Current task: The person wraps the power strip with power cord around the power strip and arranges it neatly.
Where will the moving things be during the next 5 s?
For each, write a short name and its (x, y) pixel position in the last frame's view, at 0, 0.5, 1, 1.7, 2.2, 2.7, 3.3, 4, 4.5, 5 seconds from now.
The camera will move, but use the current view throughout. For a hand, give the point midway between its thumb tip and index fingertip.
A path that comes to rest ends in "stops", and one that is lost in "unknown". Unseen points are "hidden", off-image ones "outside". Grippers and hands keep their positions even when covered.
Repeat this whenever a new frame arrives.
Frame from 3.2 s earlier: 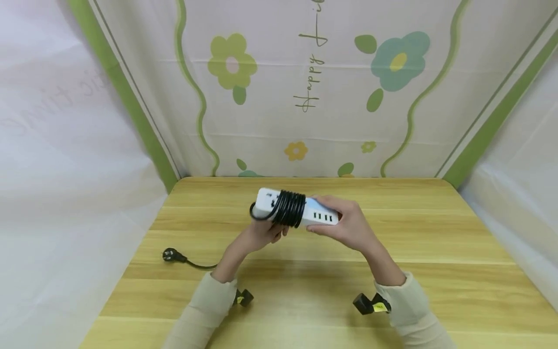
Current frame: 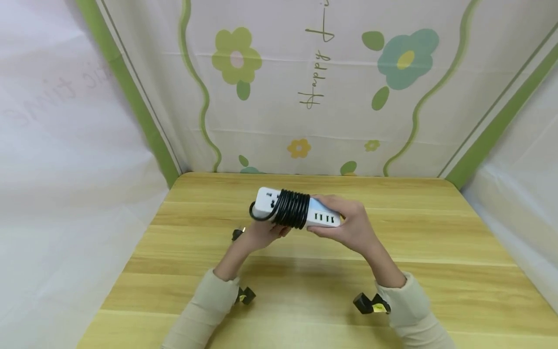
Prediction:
white power strip with black cord: (296, 209) (315, 189) (336, 176) (312, 193) (282, 225) (273, 246) (265, 256) (276, 231) (294, 202) (296, 203)
left hand: (289, 227) (299, 226) (300, 233) (295, 230) (278, 216) (275, 222) (275, 231) unknown
right hand: (312, 215) (328, 198) (348, 186) (322, 201) (296, 228) (285, 247) (281, 257) (293, 233) (309, 209) (308, 208)

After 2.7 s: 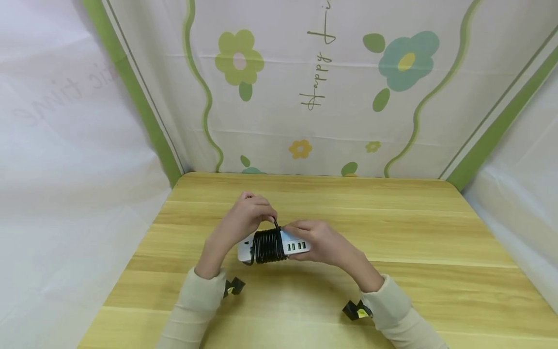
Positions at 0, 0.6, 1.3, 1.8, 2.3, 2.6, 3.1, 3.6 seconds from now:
white power strip with black cord: (274, 245) (266, 255) (277, 230) (295, 202) (297, 203) (295, 211) (292, 221) hidden
right hand: (286, 247) (282, 256) (294, 232) (310, 209) (309, 208) (306, 214) (301, 221) unknown

